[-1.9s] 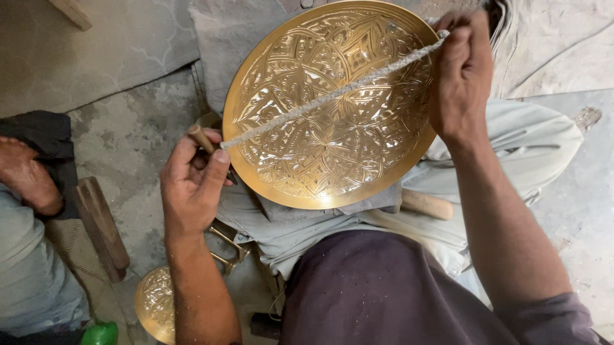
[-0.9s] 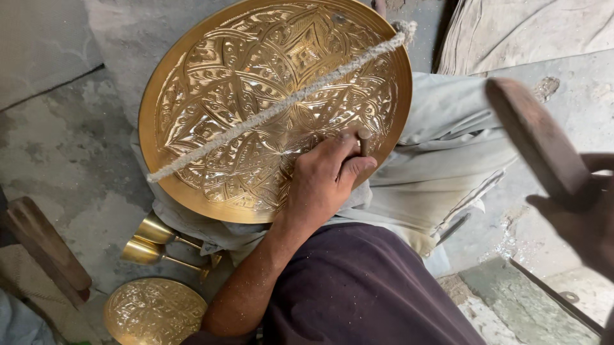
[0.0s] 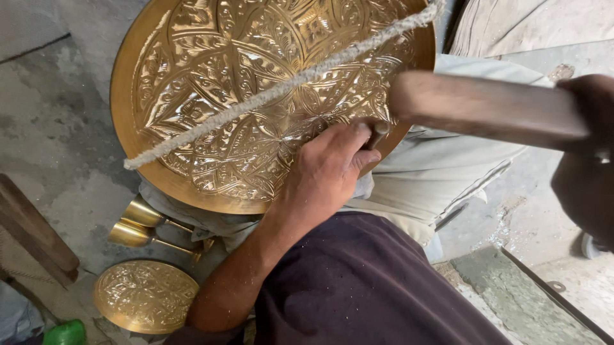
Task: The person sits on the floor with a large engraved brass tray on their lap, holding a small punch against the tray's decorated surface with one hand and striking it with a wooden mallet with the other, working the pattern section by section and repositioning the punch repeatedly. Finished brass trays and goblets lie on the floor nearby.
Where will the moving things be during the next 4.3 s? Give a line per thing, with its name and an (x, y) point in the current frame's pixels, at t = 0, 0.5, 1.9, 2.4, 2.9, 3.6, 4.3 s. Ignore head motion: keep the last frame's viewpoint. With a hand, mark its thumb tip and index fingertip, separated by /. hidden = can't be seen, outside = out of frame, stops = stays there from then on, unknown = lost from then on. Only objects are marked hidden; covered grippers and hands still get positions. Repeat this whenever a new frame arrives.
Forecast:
small metal punch: (377, 135) (367, 127) (363, 133) (361, 136) (360, 142) stops
flat wooden mallet: (494, 110) (525, 70) (504, 100) (500, 86) (473, 131) (470, 129) (463, 134)
left hand: (381, 156)/(371, 130) (380, 149)/(370, 115) (373, 150)/(362, 129) (373, 150)/(361, 134) (371, 150)/(359, 137) (368, 155)/(360, 134) (365, 158)/(359, 136)
right hand: (557, 107)/(552, 84) (551, 113)/(541, 91) (548, 127)/(534, 95) (536, 131)/(539, 97) (538, 144)/(538, 107) (525, 146)/(533, 109) (519, 148)/(522, 119)

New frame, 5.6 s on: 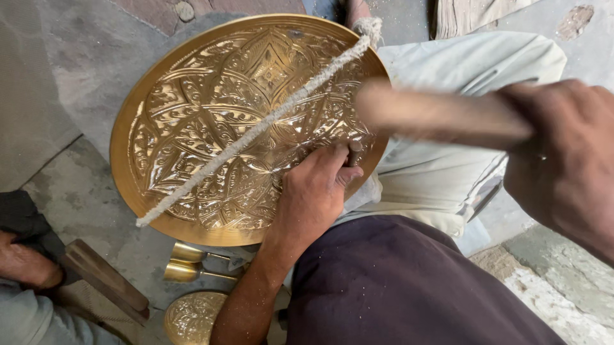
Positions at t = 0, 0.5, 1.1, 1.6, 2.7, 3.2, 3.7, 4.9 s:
small metal punch: (353, 154) (353, 157) (350, 156) (223, 207) (333, 150) (335, 156) (331, 160) (316, 172)
flat wooden mallet: (451, 117) (439, 131) (499, 94) (498, 128) (428, 119) (467, 62) (410, 136) (456, 100)
left hand: (360, 169)/(350, 148) (359, 172)/(350, 150) (351, 172)/(347, 151) (251, 206)/(237, 199) (347, 170)/(330, 149) (344, 173)/(327, 153) (344, 177)/(328, 156) (331, 186)/(321, 162)
right hand: (515, 132)/(513, 91) (513, 130)/(510, 91) (507, 134)/(517, 101) (460, 176)/(498, 149) (493, 129)/(490, 86) (487, 126)/(490, 88) (481, 140)/(476, 99) (486, 157)/(485, 114)

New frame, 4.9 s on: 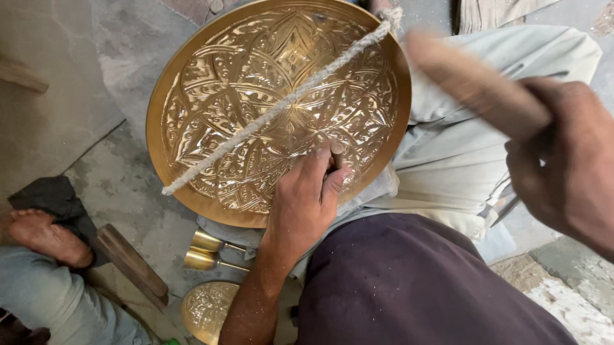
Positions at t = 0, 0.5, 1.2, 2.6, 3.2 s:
small metal punch: (336, 156) (345, 149) (349, 151) (349, 156) (352, 160)
flat wooden mallet: (483, 88) (470, 76) (515, 69) (428, 148) (436, 148)
right hand: (514, 146)/(514, 101) (494, 131)/(499, 83) (513, 137)/(514, 101) (497, 163)/(487, 126) (499, 163)/(492, 125)

